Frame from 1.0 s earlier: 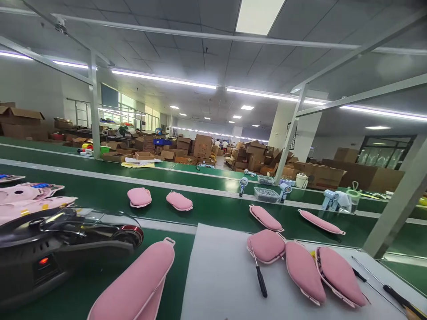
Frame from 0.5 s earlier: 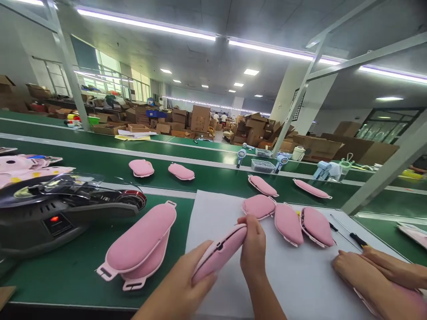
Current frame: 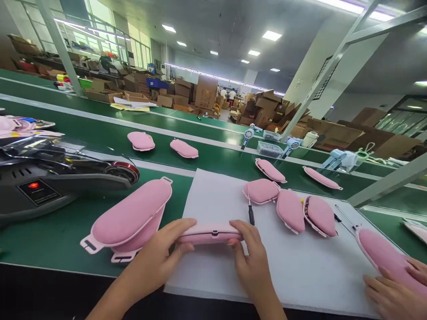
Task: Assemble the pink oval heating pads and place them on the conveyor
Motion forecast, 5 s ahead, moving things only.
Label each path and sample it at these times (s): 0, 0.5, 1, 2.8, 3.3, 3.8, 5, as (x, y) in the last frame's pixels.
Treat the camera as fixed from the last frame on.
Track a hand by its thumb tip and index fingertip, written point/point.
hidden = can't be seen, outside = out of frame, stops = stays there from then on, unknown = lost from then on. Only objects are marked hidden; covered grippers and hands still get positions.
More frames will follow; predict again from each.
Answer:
pink oval heating pad: (210, 235) (208, 220) (207, 210) hidden (244, 162) stops
pink oval heating pad: (184, 148) (184, 148) (184, 148) (184, 148) (183, 138) (190, 229) (207, 246)
left hand: (191, 244)/(198, 225) (188, 227)/(198, 219) (199, 225)/(203, 221) unknown
right hand: (233, 238)/(229, 225) (229, 232)/(224, 223) (221, 225)/(216, 221) (209, 147)/(212, 145) (192, 156)/(196, 154) unknown

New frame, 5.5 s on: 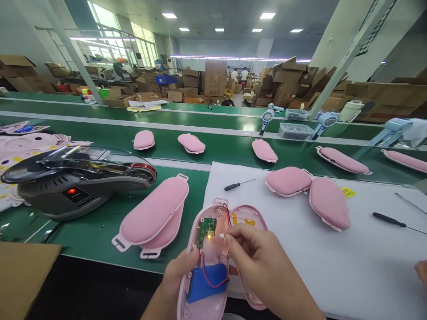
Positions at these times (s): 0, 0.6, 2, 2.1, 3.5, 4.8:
pink oval heating pad: (217, 260) (219, 268) (222, 262) (222, 262) (227, 271) (231, 259)
left hand: (201, 249)/(227, 247) (219, 270)/(222, 216) (218, 269)/(225, 214) (220, 270)/(225, 215) (233, 288)/(228, 215) (231, 244)/(214, 213)
right hand: (225, 237)/(220, 252) (223, 243)/(225, 260) (234, 236)/(219, 232) (231, 238)/(221, 236) (234, 246)/(240, 269) unknown

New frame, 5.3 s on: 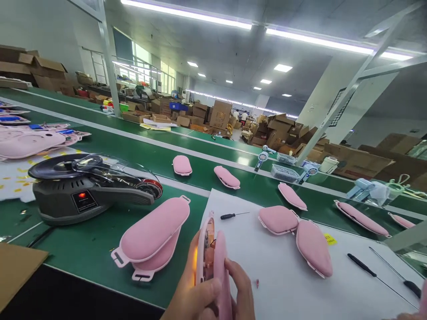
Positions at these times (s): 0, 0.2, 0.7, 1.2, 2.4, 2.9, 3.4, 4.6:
pink oval heating pad: (212, 267) (215, 268) (221, 276) (224, 290) (231, 288) (236, 303) (237, 300) (237, 291)
left hand: (211, 278)/(208, 228) (214, 265)/(222, 230) (224, 306)/(218, 233) (221, 291)/(215, 231) (237, 302)/(224, 237) (248, 311)/(230, 240) (242, 298)/(228, 239) (239, 295)/(222, 239)

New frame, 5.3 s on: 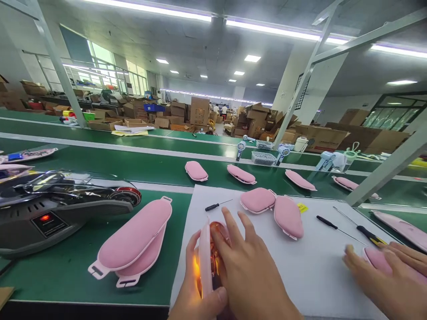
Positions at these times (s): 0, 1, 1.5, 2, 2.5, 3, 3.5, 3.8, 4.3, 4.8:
pink oval heating pad: (212, 267) (212, 261) (221, 273) (230, 286) (229, 292) (224, 254) (234, 279) (229, 271) (237, 268) (248, 266)
left hand: (223, 285)/(205, 229) (210, 289)/(197, 234) unknown

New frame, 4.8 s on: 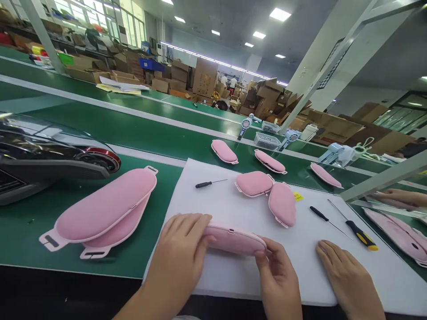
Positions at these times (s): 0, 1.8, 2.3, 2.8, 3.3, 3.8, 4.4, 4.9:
pink oval heating pad: (230, 240) (309, 210) stops
pink oval heating pad: (270, 162) (270, 162) (207, 173) (182, 220) (201, 242) (204, 258) (202, 255) (188, 262)
right hand: (257, 248)/(254, 235) (232, 119)/(235, 119) (283, 216)/(272, 218) (289, 263)/(264, 271) (230, 232)/(231, 214) (234, 269)/(206, 250) (211, 229)/(201, 231) (203, 228)/(199, 242)

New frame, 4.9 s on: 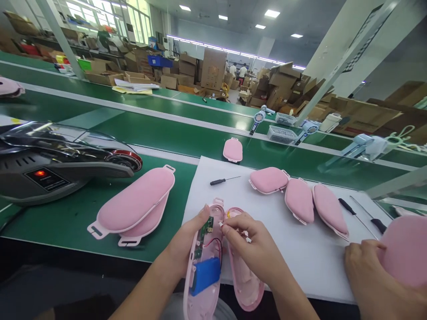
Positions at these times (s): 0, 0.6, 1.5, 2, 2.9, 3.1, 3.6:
pink oval heating pad: (220, 260) (222, 264) (225, 266) (228, 268) (227, 273) (227, 278) (229, 278)
left hand: (213, 203)/(229, 215) (215, 205)/(230, 210) (218, 213)/(228, 216) (214, 206)/(235, 226) (217, 216)/(228, 219) (221, 219)/(230, 223) unknown
right hand: (223, 226)/(219, 239) (221, 232)/(223, 237) (223, 235)/(220, 248) (232, 262)/(238, 260) (229, 248)/(231, 265) (231, 250)/(235, 267) (232, 250)/(239, 269)

